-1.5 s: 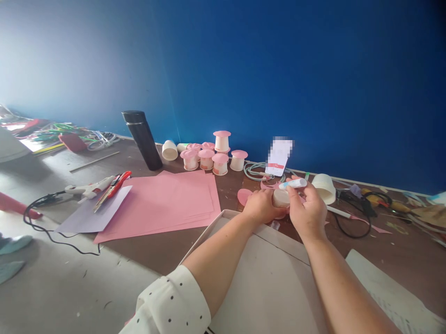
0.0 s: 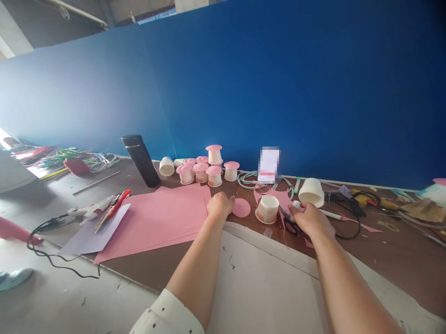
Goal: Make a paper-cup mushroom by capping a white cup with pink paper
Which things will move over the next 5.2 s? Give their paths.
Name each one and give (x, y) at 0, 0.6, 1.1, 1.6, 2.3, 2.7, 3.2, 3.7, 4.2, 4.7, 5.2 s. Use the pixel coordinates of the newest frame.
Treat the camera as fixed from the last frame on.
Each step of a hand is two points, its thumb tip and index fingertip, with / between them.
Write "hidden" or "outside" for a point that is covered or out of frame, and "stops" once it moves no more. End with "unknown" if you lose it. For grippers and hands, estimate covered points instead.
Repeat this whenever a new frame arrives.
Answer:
white glue tube: (297, 204) (297, 204) (297, 204) (297, 201) (298, 196) (296, 190) (288, 191) (286, 193) (284, 192) (306, 197) (297, 206)
round pink paper cap: (241, 208) (243, 196) (251, 188) (248, 196) (244, 200) (244, 200) (244, 200) (244, 200) (244, 200) (244, 200) (249, 203)
left hand: (233, 197)/(228, 200) (234, 192)/(235, 194) (241, 189)/(243, 190) (239, 194)/(238, 189) (274, 234)/(264, 231) (281, 208)/(274, 202) (279, 204)/(274, 199) (278, 205)/(274, 198) (278, 202)/(274, 197) (235, 195)/(237, 194) (241, 200)/(238, 196)
right hand: (288, 204)/(297, 208) (289, 204)/(295, 207) (291, 203)/(294, 208) (291, 200)/(295, 203) (293, 195)/(294, 201) (297, 186)/(292, 184) (287, 189)/(288, 190) (282, 191)/(286, 190) (278, 193)/(281, 190) (300, 196)/(301, 205) (293, 201)/(298, 201)

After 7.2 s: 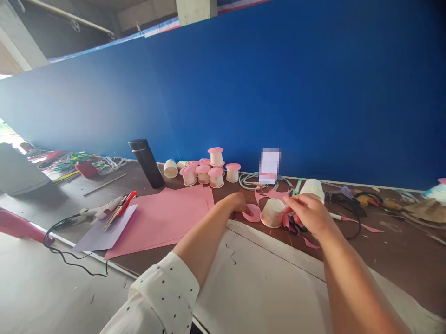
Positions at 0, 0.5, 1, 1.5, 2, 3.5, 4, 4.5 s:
round pink paper cap: (252, 213) (250, 218) (250, 218) (251, 219) (252, 220) (250, 223) (248, 200) (279, 187)
left hand: (253, 217)/(245, 212) (250, 211)/(245, 214) (247, 211)/(246, 214) (247, 210)/(245, 213) (250, 211)/(246, 215) (252, 214)/(247, 215) (244, 192)/(243, 192) (263, 189)/(263, 189)
right hand: (284, 198)/(284, 205) (261, 224)/(262, 229) (262, 223)/(262, 227) (262, 222)/(263, 228) (263, 223)/(263, 227) (260, 222)/(261, 227) (284, 200)/(284, 208) (290, 191)/(286, 198)

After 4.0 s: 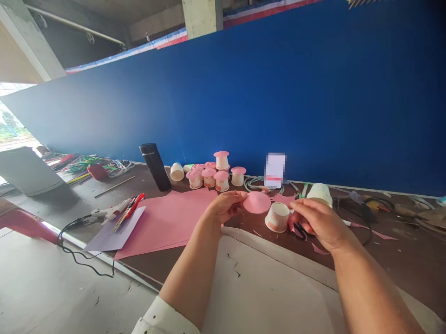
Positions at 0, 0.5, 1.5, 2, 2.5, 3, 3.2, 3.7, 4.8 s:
round pink paper cap: (257, 202) (281, 194) (282, 204) (282, 205) stops
left hand: (250, 195)/(249, 195) (269, 192)/(269, 193) (272, 200)/(269, 201) (273, 201)/(270, 202) (273, 201)/(269, 202) stops
right hand: (290, 203)/(291, 212) (296, 194)/(292, 201) (289, 201)/(297, 209) (288, 204)/(296, 210) (286, 204)/(296, 211) (285, 205)/(296, 212) stops

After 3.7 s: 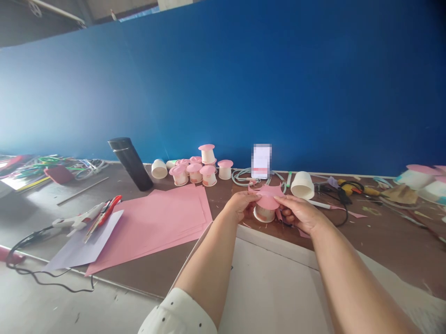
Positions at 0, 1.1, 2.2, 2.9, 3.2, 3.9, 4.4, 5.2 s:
round pink paper cap: (268, 198) (268, 198) (268, 198) (259, 197) stops
left hand: (263, 195)/(260, 195) (263, 195)/(260, 195) (263, 195)/(259, 195) (254, 193)/(252, 192) (251, 186)/(249, 191) (262, 196)/(261, 188) (265, 197)/(264, 191) (261, 199)/(262, 190)
right hand: (272, 197)/(282, 202) (271, 197)/(279, 202) (272, 197)/(281, 203) (264, 194)/(271, 208) (276, 186)/(278, 198) (261, 196)/(261, 186) (260, 197)/(259, 189) (261, 199)/(256, 192)

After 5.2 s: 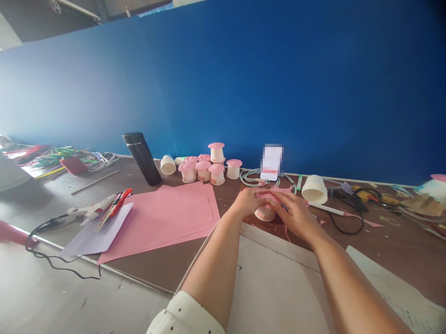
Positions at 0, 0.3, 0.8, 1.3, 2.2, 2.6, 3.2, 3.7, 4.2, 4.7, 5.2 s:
left hand: (272, 201)/(273, 192) (271, 200)/(273, 192) (271, 200)/(272, 191) (271, 200)/(270, 191) (272, 199)/(270, 191) (262, 182)/(261, 178) (268, 199)/(265, 188) (268, 200)/(266, 190) (268, 201)/(267, 191) (267, 197)/(266, 186) (266, 199)/(265, 190)
right hand: (272, 201)/(266, 193) (272, 201)/(266, 193) (271, 202)/(266, 191) (270, 201)/(268, 191) (270, 201)/(269, 192) (287, 190)/(288, 179) (274, 199)/(274, 187) (271, 201)/(270, 190) (270, 202)/(269, 190) (278, 194)/(277, 186) (275, 195)/(278, 190)

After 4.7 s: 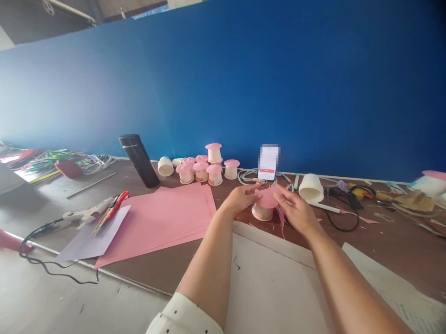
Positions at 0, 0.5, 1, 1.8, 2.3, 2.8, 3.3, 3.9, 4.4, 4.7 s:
left hand: (264, 197)/(263, 185) (263, 198)/(262, 189) (263, 199)/(262, 192) (277, 204)/(263, 187) (276, 205)/(261, 185) (272, 198)/(264, 185) (262, 197)/(256, 189) (262, 198)/(256, 191) (256, 185)/(257, 192) (256, 189)/(258, 193)
right hand: (275, 194)/(274, 185) (273, 194)/(275, 189) (272, 194)/(276, 192) (274, 192)/(278, 190) (273, 193)/(277, 191) (277, 190)/(280, 188) (265, 199)/(270, 188) (265, 201)/(269, 191) (274, 192)/(271, 190) (272, 193)/(272, 192)

